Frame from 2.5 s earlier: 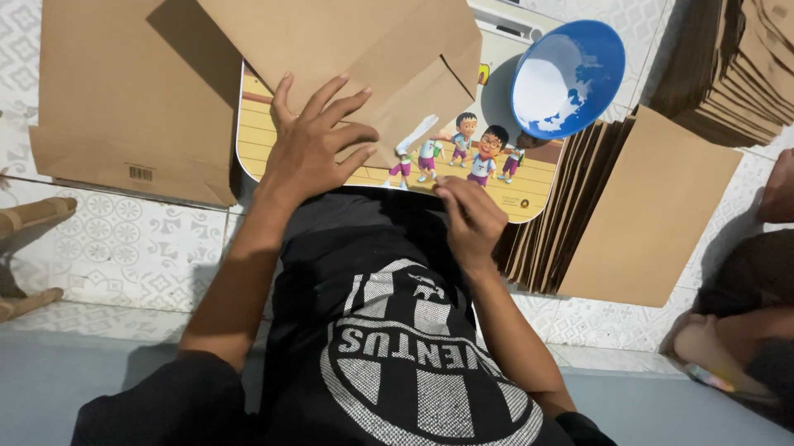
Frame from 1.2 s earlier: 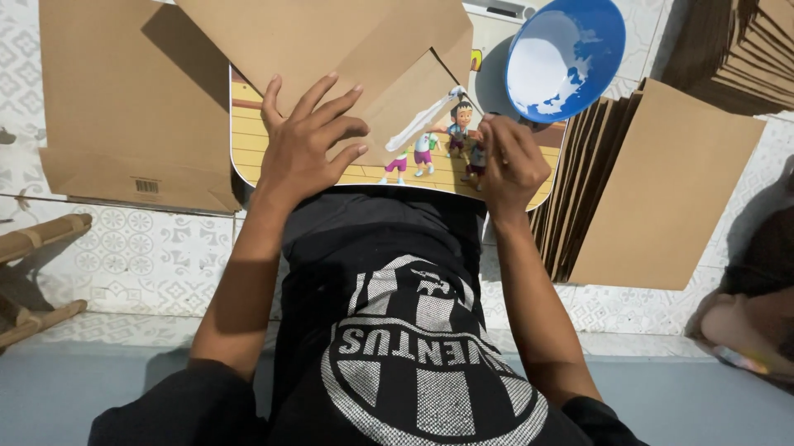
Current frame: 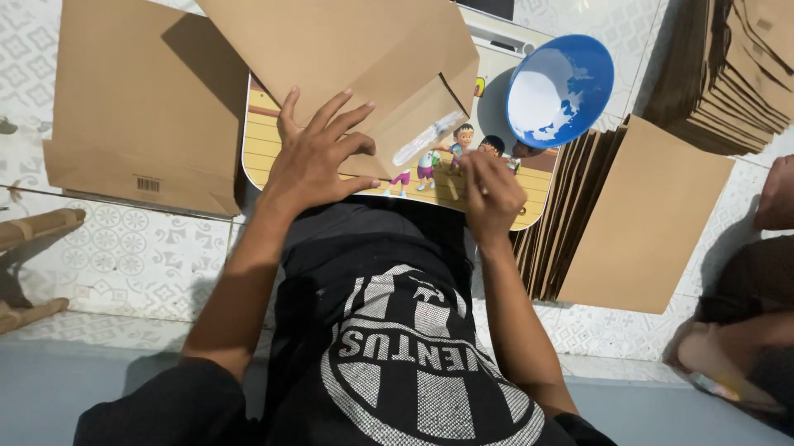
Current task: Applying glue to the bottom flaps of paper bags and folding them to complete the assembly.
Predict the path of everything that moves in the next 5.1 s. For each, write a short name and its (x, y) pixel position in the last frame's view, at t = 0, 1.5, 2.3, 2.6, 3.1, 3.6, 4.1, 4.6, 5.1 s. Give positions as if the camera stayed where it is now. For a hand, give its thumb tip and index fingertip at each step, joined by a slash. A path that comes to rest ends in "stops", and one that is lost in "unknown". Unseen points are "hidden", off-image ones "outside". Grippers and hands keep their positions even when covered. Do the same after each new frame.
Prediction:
thin glue applicator stick: (449, 151) (469, 149) (462, 149) (444, 161) (454, 150) (429, 173) (418, 181) (425, 164) (405, 180)
right hand: (461, 157)/(464, 154) (492, 145)/(490, 140) (480, 151)/(478, 148) (459, 167)/(458, 165) (470, 155)/(467, 152) (438, 177)/(436, 171) (432, 174)/(430, 172) (439, 166)/(436, 164) (420, 184)/(419, 180)

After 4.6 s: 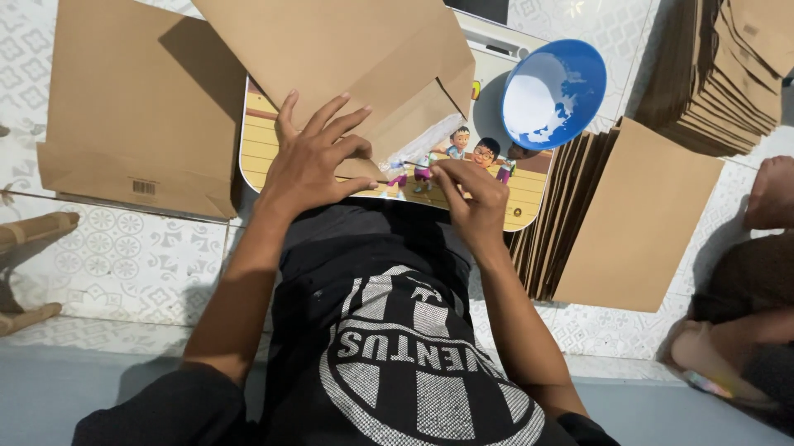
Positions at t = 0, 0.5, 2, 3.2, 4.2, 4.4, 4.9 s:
brown paper bag: (336, 55) (331, 49) (314, 26) (321, 16) (295, 35) (292, 41) (283, 40)
thin glue applicator stick: (419, 166) (399, 182) (530, 133) (536, 125) (397, 180) (405, 171) (403, 173)
left hand: (373, 182)/(364, 150) (374, 181)/(362, 151) (372, 178)/(353, 147) (358, 170)/(353, 138) (353, 150)/(352, 141) stops
right hand: (434, 169)/(431, 166) (414, 186)/(414, 183) (544, 137)/(544, 136) (558, 128)/(554, 127) (408, 187)/(409, 186) (419, 181)/(418, 179) (416, 180)/(416, 178)

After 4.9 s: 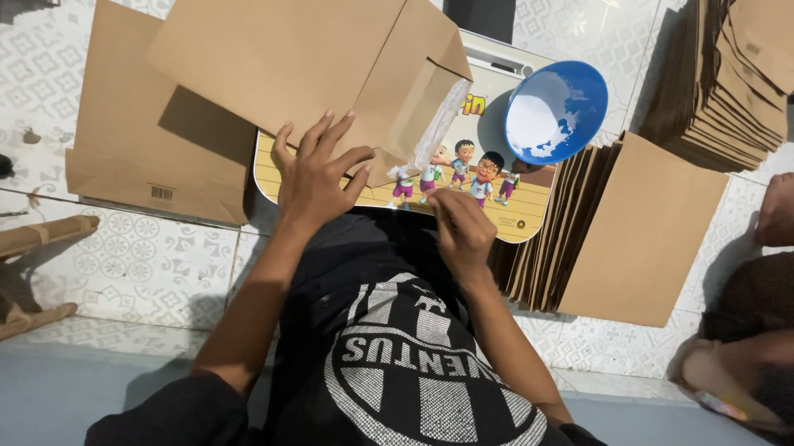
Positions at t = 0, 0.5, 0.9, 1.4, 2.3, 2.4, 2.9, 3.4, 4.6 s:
brown paper bag: (313, 62) (314, 60) (315, 57) (292, 29) (309, 35) (306, 31) (312, 31) (315, 39) (308, 36)
thin glue applicator stick: (418, 188) (412, 182) (408, 191) (420, 184) (421, 160) (422, 156) (405, 172) (395, 180) (404, 165)
left hand: (369, 163)/(370, 154) (375, 166)/(370, 156) (372, 170)/(368, 158) (368, 169)/(363, 152) (370, 162)/(362, 119) (374, 164)/(362, 117) (378, 171)/(367, 117) (379, 173)/(370, 120) (366, 143)/(368, 120)
right hand: (430, 196)/(430, 194) (429, 191)/(432, 190) (423, 202)/(423, 199) (439, 189)/(438, 192) (444, 170)/(436, 167) (443, 172)/(436, 168) (418, 183)/(415, 179) (405, 193)/(401, 188) (421, 169)/(414, 166)

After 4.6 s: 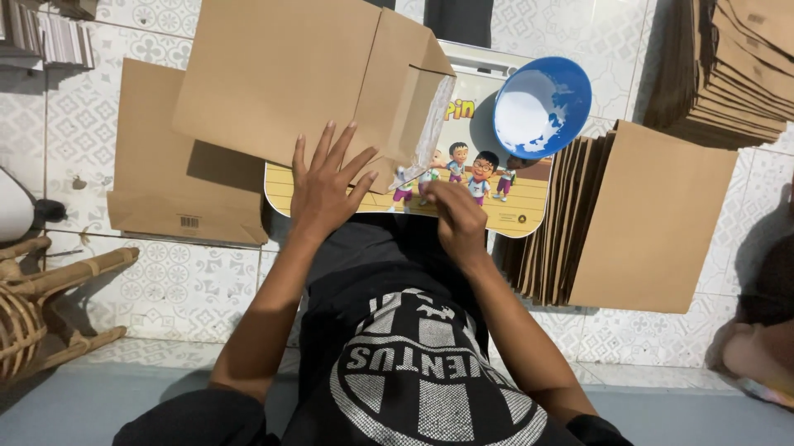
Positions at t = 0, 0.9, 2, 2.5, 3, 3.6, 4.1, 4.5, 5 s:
brown paper bag: (313, 84) (321, 103) (314, 101) (308, 91) (305, 80) (304, 79) (305, 71) (325, 64) (328, 63)
thin glue applicator stick: (413, 188) (414, 211) (414, 207) (416, 187) (420, 169) (418, 171) (426, 174) (544, 154) (544, 126)
left hand: (376, 171)/(375, 150) (377, 180)/(378, 156) (376, 176)/(375, 157) (373, 174)/(371, 155) (370, 174)/(368, 154) (368, 170)/(366, 150) (364, 165)/(367, 150) (347, 180)/(360, 161) (350, 162)/(359, 156)
right hand: (429, 190)/(423, 188) (438, 214)/(426, 211) (436, 209)/(427, 209) (432, 188)/(427, 184) (436, 183)/(431, 176) (438, 184)/(433, 178) (447, 185)/(441, 181) (565, 165)/(559, 156) (564, 137)/(559, 132)

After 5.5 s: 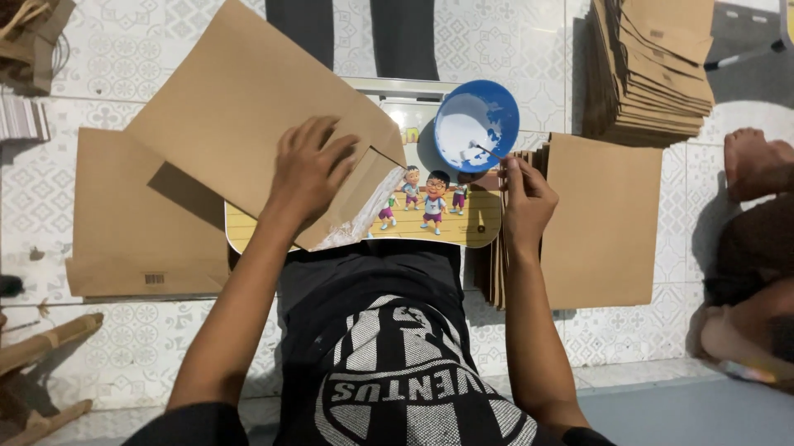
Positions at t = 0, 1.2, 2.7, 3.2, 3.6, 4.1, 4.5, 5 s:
brown paper bag: (270, 124) (282, 143) (273, 130) (270, 126) stops
thin glue applicator stick: (490, 152) (412, 178) (412, 183) (408, 181) (402, 174) (415, 170) (417, 163) (409, 190)
left hand: (353, 161)/(355, 141) (368, 179)/(381, 169) (369, 174)/(377, 166) (366, 174)/(375, 159) (365, 179)/(375, 156) (367, 181)/(376, 152) (366, 182)/(376, 152) (362, 179)/(371, 159)
right hand: (514, 165)/(509, 158) (443, 179)/(436, 173) (439, 185)/(430, 180) (435, 187)/(424, 178) (424, 186)/(412, 175) (437, 166)/(427, 167) (440, 167)/(428, 167) (432, 200)/(425, 196)

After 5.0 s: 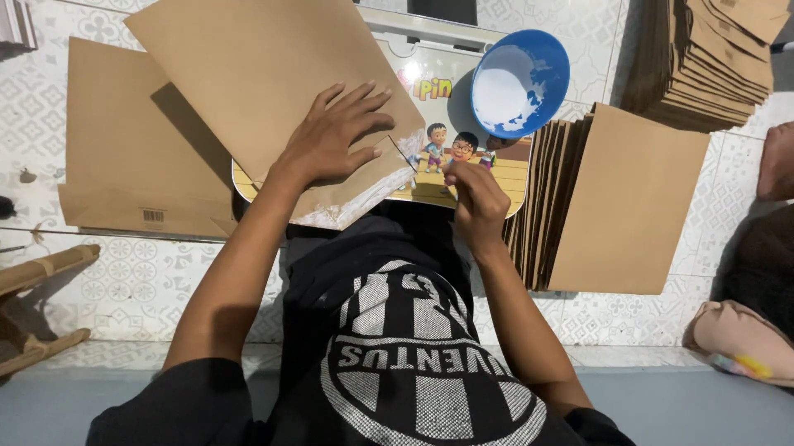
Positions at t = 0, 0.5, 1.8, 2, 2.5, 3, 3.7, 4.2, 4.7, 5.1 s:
brown paper bag: (278, 87) (282, 90) (338, 66) (320, 67) (300, 85) (300, 89) (288, 72) (286, 83) (287, 75) (290, 76)
thin glue applicator stick: (431, 165) (437, 165) (484, 144) (436, 147) stops
left hand: (378, 152)/(387, 130) (379, 159)/(392, 132) (327, 133)/(349, 110) (231, 162)/(254, 125) (222, 194)/(237, 122) (238, 196)/(238, 126) (251, 184)/(234, 140) (244, 164)/(241, 152) (242, 168)/(234, 158) (236, 162)/(232, 152)
right hand: (452, 177)/(446, 172) (459, 172)/(448, 174) (489, 163)/(492, 153) (465, 180)/(478, 161) (360, 202)/(361, 129) (358, 204)/(356, 120) (332, 175)/(359, 126) (325, 166)/(345, 128) (211, 147)/(213, 104) (208, 163)/(211, 111)

